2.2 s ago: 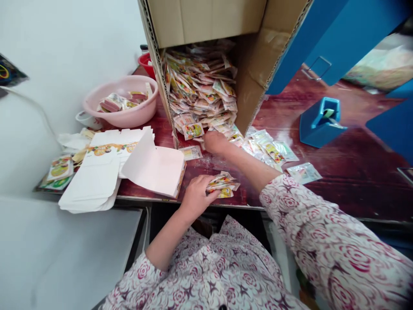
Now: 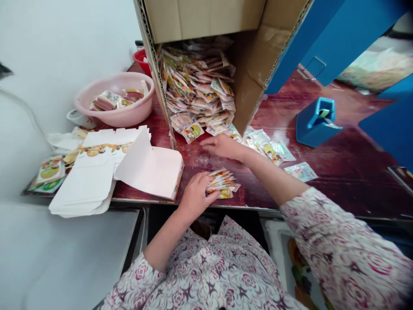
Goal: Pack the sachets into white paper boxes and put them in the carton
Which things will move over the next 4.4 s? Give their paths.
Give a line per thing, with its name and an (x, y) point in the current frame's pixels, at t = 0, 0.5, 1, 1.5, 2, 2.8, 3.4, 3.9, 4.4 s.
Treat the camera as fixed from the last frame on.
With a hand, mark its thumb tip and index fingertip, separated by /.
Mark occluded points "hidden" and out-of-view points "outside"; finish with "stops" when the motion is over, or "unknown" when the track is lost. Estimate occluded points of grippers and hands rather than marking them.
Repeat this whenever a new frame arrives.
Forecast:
sachet with green and yellow print: (192, 132) (202, 155) hidden hidden hidden hidden hidden hidden hidden
left hand: (216, 191)/(215, 180) (216, 190)/(214, 175) (216, 191)/(215, 178) (217, 191)/(215, 178) (216, 191)/(210, 167) (215, 191)/(212, 167) (216, 192)/(210, 165) (217, 192)/(209, 161) (216, 192)/(209, 161)
right hand: (205, 147)/(199, 149) (201, 150)/(200, 153) (223, 150)/(217, 150) (225, 143)/(225, 145) (219, 139)/(219, 140) (262, 151)/(260, 150) (211, 166)/(215, 174) (216, 134)/(208, 133) (209, 127)/(211, 134)

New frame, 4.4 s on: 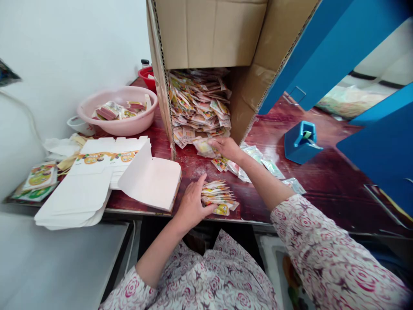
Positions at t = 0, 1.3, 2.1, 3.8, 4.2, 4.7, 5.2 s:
stack of colourful sachets: (218, 196) (217, 194) (217, 192) (183, 167) (158, 180) (155, 188) (158, 182)
sachet with green and yellow print: (206, 148) (194, 165) stops
left hand: (213, 204)/(207, 173) (214, 203)/(205, 174) (216, 206)/(207, 173) (144, 183)/(137, 165) (140, 187)/(139, 169) (136, 179)/(134, 166) (173, 219)/(182, 204)
right hand: (208, 141)/(209, 148) (196, 154)/(189, 155) unknown

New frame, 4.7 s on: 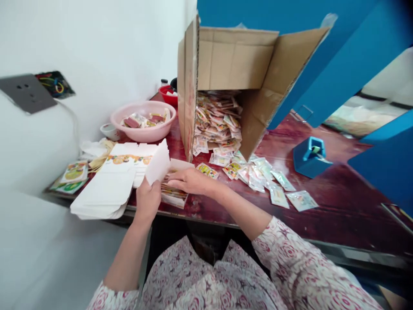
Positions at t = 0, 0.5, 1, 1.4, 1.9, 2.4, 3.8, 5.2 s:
stack of colourful sachets: hidden (230, 129) (212, 168) (222, 176) (228, 190) (228, 193) (228, 220) (227, 216)
left hand: (158, 179)/(156, 168) (195, 213)/(208, 196) (211, 188)/(204, 168) (214, 191)/(213, 184) (223, 197)/(222, 187) (219, 196)/(220, 193) (221, 220)/(222, 219) (217, 219)/(223, 215)
right hand: (167, 184)/(169, 189) (227, 129)/(227, 118) (217, 165)/(212, 163) (233, 172)/(227, 169) (229, 193)/(224, 183) (242, 199)/(236, 181) (227, 197)/(223, 194) (220, 197)/(219, 198)

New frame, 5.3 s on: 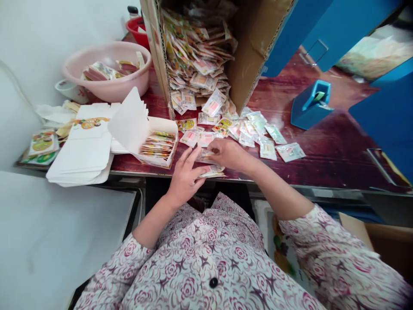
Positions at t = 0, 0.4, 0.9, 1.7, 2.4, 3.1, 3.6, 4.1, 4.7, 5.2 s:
stack of colourful sachets: (212, 171) (211, 166) (212, 167) (211, 165) (209, 164) (209, 160) (208, 158) (209, 159) stops
sachet with green and yellow print: (187, 125) (187, 125) (187, 125) (187, 125) (187, 125) (200, 136) hidden hidden hidden hidden
white and pink sachet: (190, 138) (190, 138) (190, 138) (190, 138) (200, 150) hidden hidden hidden hidden hidden
left hand: (202, 174)/(208, 170) (205, 170)/(208, 158) (206, 170)/(208, 169) (204, 168)/(204, 164) (203, 167)/(202, 162) (202, 165)/(203, 158) (203, 167)/(201, 147) (203, 167)/(205, 156) (202, 166)/(204, 157) (202, 169)/(204, 161)
right hand: (209, 156)/(207, 157) (210, 139)/(208, 132) (206, 153)/(207, 161) unknown

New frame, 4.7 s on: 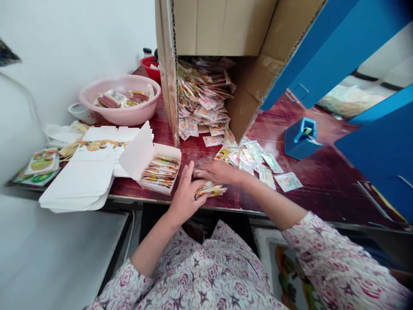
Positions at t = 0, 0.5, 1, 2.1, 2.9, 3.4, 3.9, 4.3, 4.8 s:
stack of colourful sachets: (210, 188) (212, 189) (212, 188) (209, 187) (210, 186) (209, 185) (209, 186) (210, 184) (200, 189)
left hand: (204, 193)/(206, 184) (204, 197)/(206, 188) (204, 196)/(206, 186) (206, 194)/(200, 165) (205, 195)/(204, 173) (206, 195)/(201, 170) (207, 195)/(195, 163) (209, 195)/(198, 164) (199, 203)/(193, 175)
right hand: (197, 174)/(199, 178) (193, 134)/(192, 136) (191, 132)/(187, 126) (203, 171)/(202, 178) (179, 127)/(177, 130) (200, 148)/(192, 147) (205, 165)/(201, 172) (212, 171)/(202, 162) (207, 195)/(198, 180)

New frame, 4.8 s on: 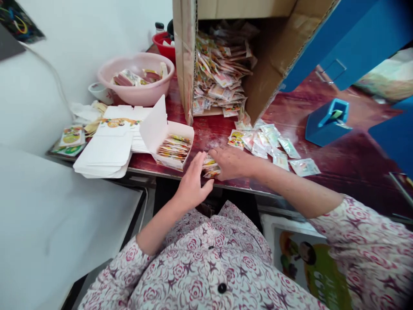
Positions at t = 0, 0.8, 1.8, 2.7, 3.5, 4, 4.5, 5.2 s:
white paper box with orange printed lid: (174, 146) (180, 152) (211, 147) (213, 146) (213, 149) (216, 150) (217, 160) (215, 159)
stack of colourful sachets: (210, 166) (242, 147) (210, 139) (214, 143) (214, 146) (219, 148) hidden hidden
left hand: (209, 178)/(205, 151) (155, 148)/(158, 143) (199, 131)/(203, 126) (199, 141)/(199, 132) (204, 134)/(202, 131) (203, 137)/(203, 133) (204, 150)/(210, 148) (205, 171)/(224, 160)
right hand: (217, 173)/(209, 159) (240, 147)/(233, 136) (206, 145)/(211, 126) (220, 133)/(218, 134) (211, 142)/(207, 140) (227, 129)/(222, 131) (230, 148)/(226, 150) (237, 162)/(223, 160)

